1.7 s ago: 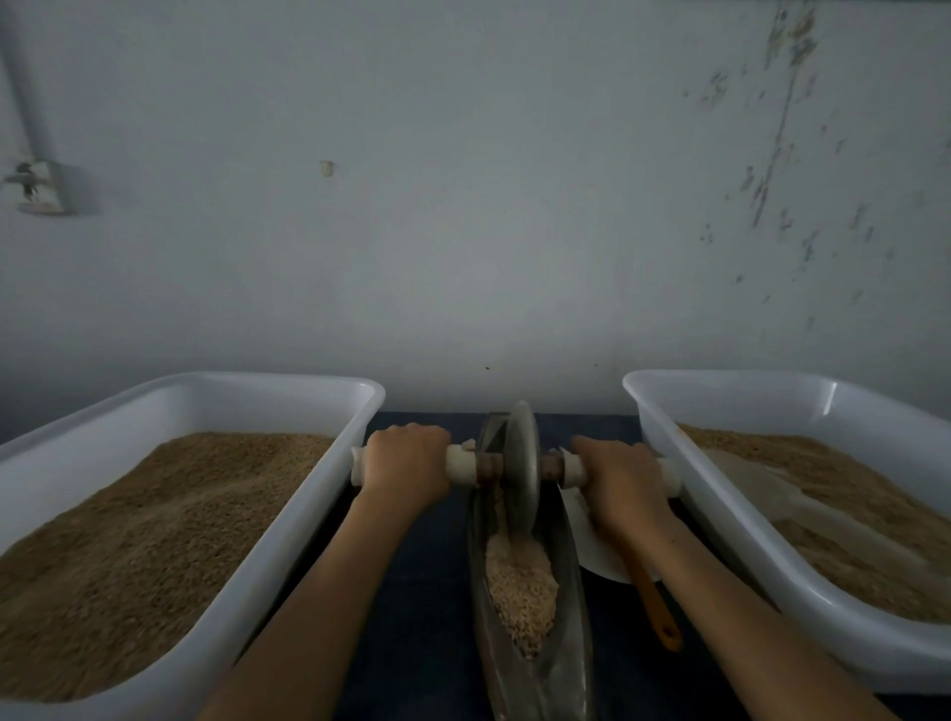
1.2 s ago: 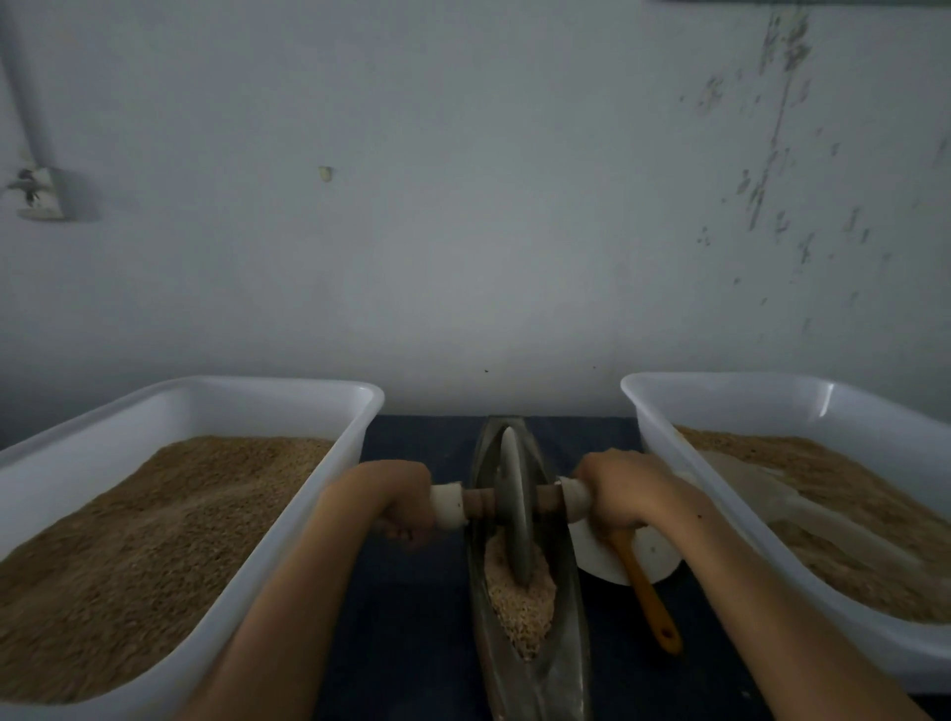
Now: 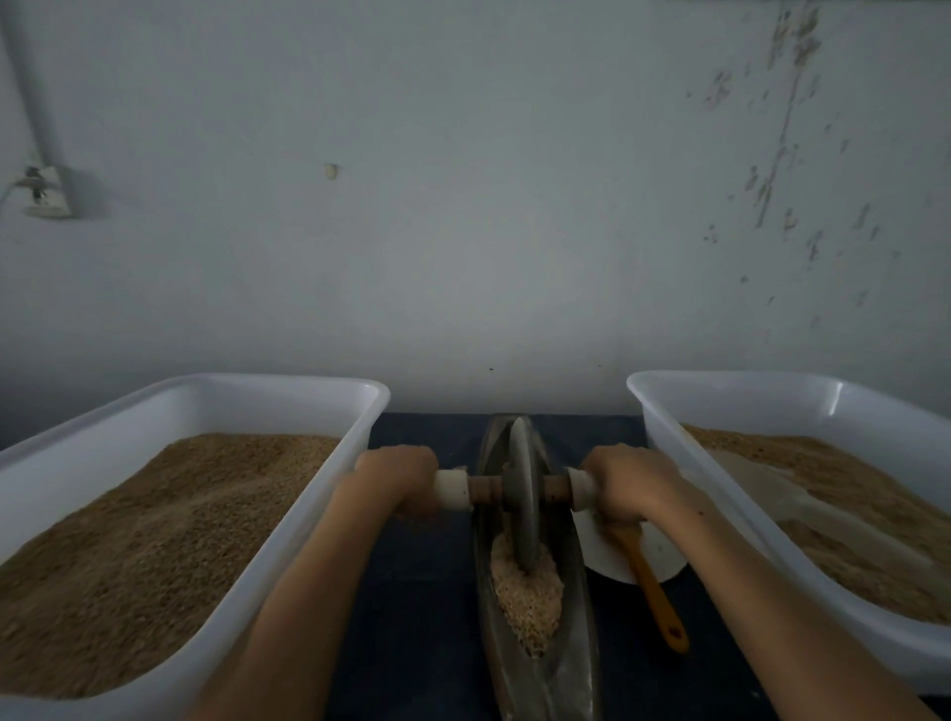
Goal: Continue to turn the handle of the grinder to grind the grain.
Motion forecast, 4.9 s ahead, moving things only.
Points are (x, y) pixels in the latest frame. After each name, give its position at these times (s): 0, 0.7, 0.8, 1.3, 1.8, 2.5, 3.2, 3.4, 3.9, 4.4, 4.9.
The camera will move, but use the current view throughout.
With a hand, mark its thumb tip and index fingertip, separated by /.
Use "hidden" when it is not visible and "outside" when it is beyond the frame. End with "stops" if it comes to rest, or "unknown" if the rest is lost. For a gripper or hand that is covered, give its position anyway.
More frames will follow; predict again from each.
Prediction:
metal grinding wheel with axle handles: (523, 489) (528, 503) (528, 502) (521, 465) (525, 499) (523, 492) (522, 465) (521, 475) (523, 490) (518, 478) (523, 487)
left hand: (426, 517)/(424, 489) (421, 534)/(420, 521) (423, 535)/(422, 524) (437, 465)/(432, 451) (420, 539)/(418, 524) (421, 524)/(418, 500) (431, 461)/(432, 443) (424, 488)/(423, 465) (417, 520)/(412, 497) (416, 503)/(415, 475) (416, 516)/(416, 490)
right hand: (601, 505)/(594, 499) (607, 542)/(597, 524) (606, 544)/(599, 524) (590, 457)/(582, 460) (606, 524)/(597, 509) (605, 507)/(596, 497) (594, 459)/(593, 471) (598, 476)/(588, 478) (610, 511)/(599, 497) (599, 484)/(587, 480) (607, 505)/(600, 498)

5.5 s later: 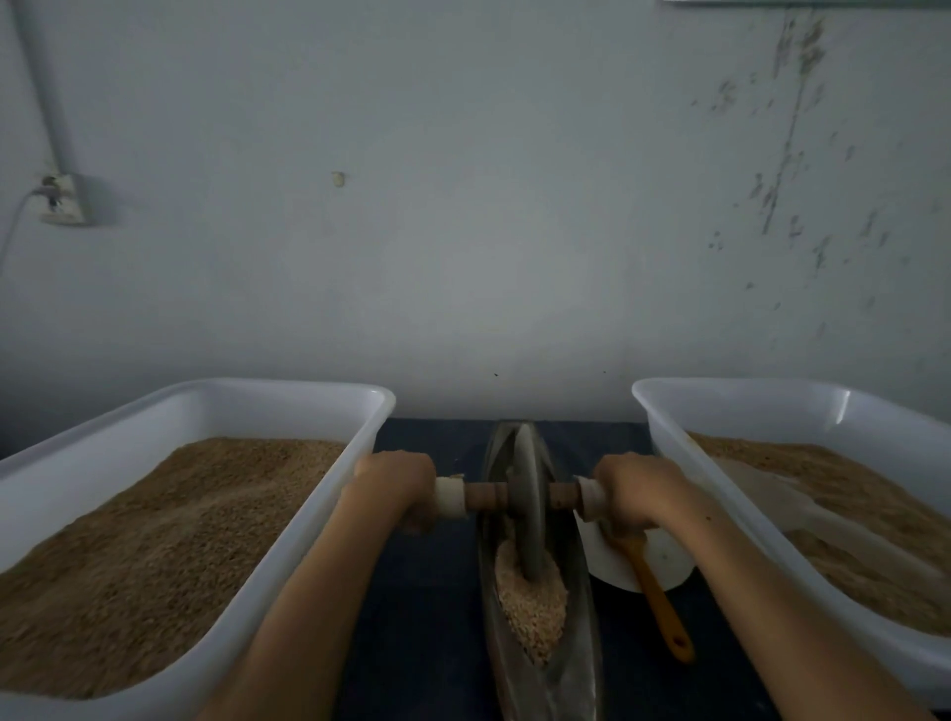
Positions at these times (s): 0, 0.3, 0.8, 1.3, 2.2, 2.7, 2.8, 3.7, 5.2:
metal grinding wheel with axle handles: (528, 497) (534, 505) (521, 476) (528, 506) (527, 505) (519, 472) (513, 475) (526, 483) (529, 516)
left hand: (415, 525)/(415, 496) (418, 533)/(415, 510) (422, 486)/(424, 469) (416, 545)/(415, 530) (420, 543)/(414, 521) (446, 479)/(443, 463) (442, 496)/(442, 475) (469, 494)/(462, 474) (452, 550)/(452, 540)
right hand: (611, 515)/(600, 500) (615, 546)/(612, 525) (598, 471)/(594, 479) (620, 532)/(607, 514) (616, 532)/(607, 515) (596, 461)/(588, 468) (593, 462)/(585, 465) (572, 474)/(562, 475) (596, 542)/(586, 520)

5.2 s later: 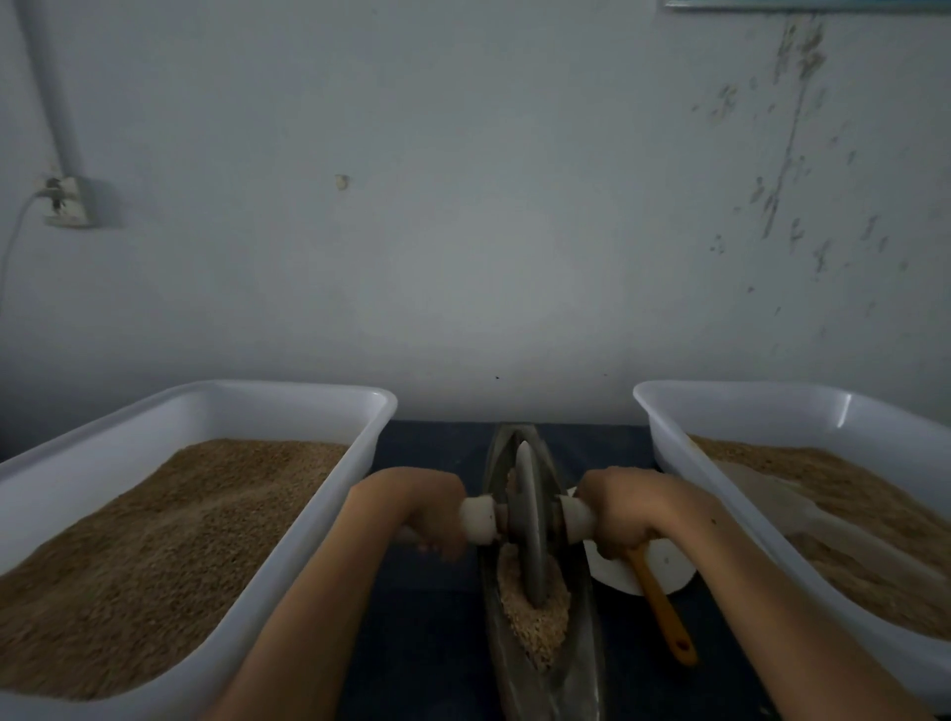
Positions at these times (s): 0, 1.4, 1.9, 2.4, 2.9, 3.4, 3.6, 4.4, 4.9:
metal grinding wheel with axle handles: (530, 519) (521, 485) (530, 512) (527, 481) (527, 514) (526, 482) (527, 488) (523, 483) (524, 510)
left hand: (454, 553)/(453, 542) (460, 509)/(456, 486) (448, 546)/(445, 541) (462, 487)/(459, 469) (442, 554)/(443, 545) (458, 493)/(457, 471) (457, 496)/(456, 473) (459, 493)/(456, 475) (443, 550)/(444, 541)
right hand: (598, 545)/(587, 523) (582, 478)/(567, 467) (600, 535)/(590, 518) (585, 481)/(570, 469) (599, 534)/(590, 519) (587, 484)/(575, 477) (590, 491)/(577, 484) (586, 481)/(574, 471) (600, 528)/(592, 518)

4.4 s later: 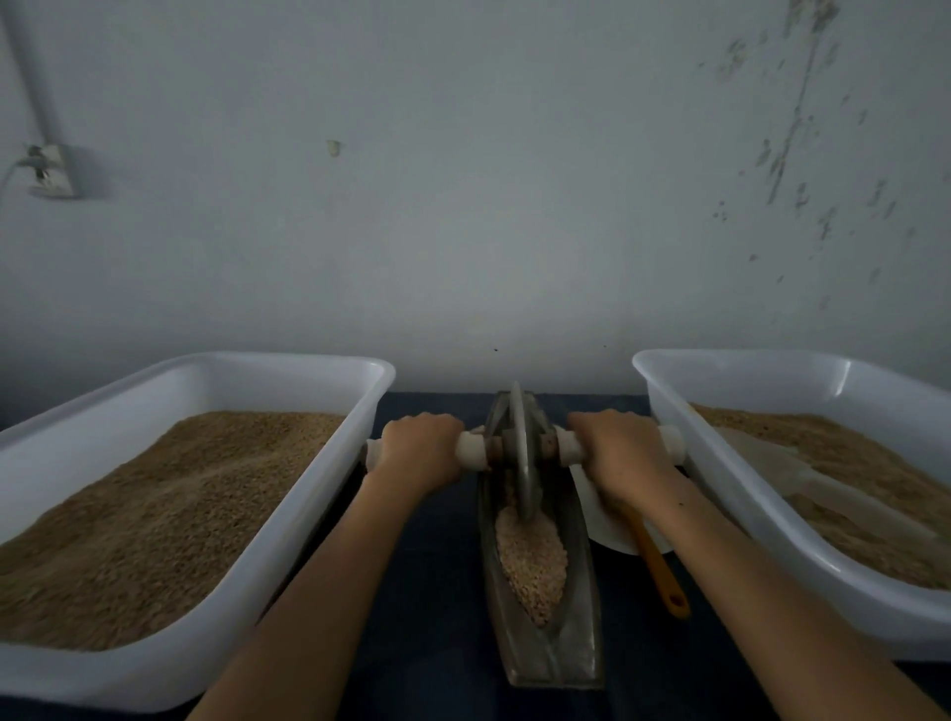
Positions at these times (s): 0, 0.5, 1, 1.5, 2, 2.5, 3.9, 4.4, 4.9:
metal grinding wheel with axle handles: (522, 449) (522, 475) (529, 446) (530, 479) (524, 446) (529, 475) (522, 451) (524, 476) (523, 446)
left hand: (458, 460)/(455, 442) (443, 514)/(444, 505) (460, 445)/(461, 430) (450, 509)/(452, 496) (457, 453)/(456, 435) (444, 507)/(442, 495) (461, 464)/(456, 448) (448, 514)/(449, 507) (461, 451)/(460, 437)
right hand: (584, 446)/(573, 437) (598, 491)/(590, 482) (585, 454)/(574, 450) (600, 513)/(594, 497) (586, 450)/(577, 447) (605, 504)/(598, 489) (590, 457)/(578, 448) (605, 500)/(594, 483) (584, 445)/(575, 441)

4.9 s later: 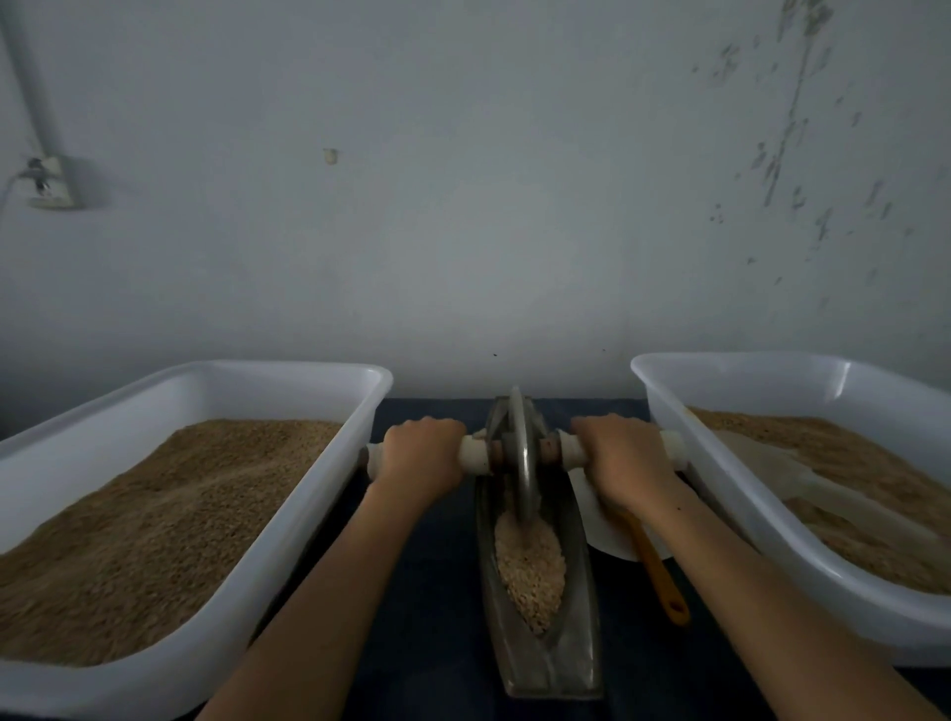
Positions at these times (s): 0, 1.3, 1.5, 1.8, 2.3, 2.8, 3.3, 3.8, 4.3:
metal grinding wheel with axle handles: (522, 452) (522, 454) (525, 475) (524, 478) (528, 451) (525, 481) (526, 455) (521, 486) (523, 449)
left hand: (459, 457)/(458, 443) (453, 461)/(452, 444) (448, 503)/(448, 477) (445, 512)/(449, 493) (453, 448)/(454, 434) (440, 515)/(442, 498) (448, 454)/(447, 438) (429, 527)/(431, 516) (453, 450)/(450, 435)
right hand: (583, 451)/(574, 447) (592, 451)/(580, 444) (611, 501)/(599, 487) (606, 509)/(600, 497) (598, 462)/(590, 458) (613, 509)/(608, 495) (601, 468)/(591, 461) (607, 504)/(606, 492) (595, 449)/(590, 448)

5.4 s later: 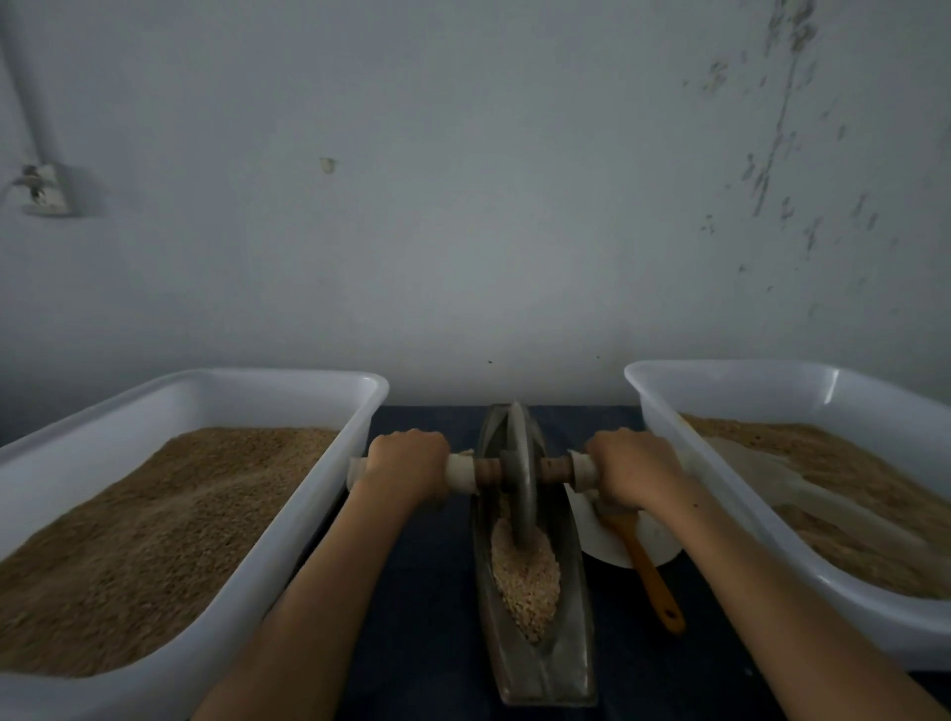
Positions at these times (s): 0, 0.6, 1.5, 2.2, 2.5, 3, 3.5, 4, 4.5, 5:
left hand: (437, 489)/(434, 461) (437, 491)/(432, 466) (434, 505)/(431, 480) (428, 526)/(424, 512) (435, 491)/(433, 469) (428, 525)/(425, 508) (446, 465)/(444, 445) (429, 526)/(428, 514) (439, 472)/(440, 454) (429, 524)/(428, 506)
right hand: (603, 485)/(596, 472) (595, 468)/(591, 468) (602, 483)/(593, 474) (608, 498)/(603, 495) (585, 459)/(580, 458) (610, 507)/(603, 498) (596, 479)/(588, 475) (614, 516)/(602, 502) (582, 446)/(576, 449) (612, 512)/(598, 498)

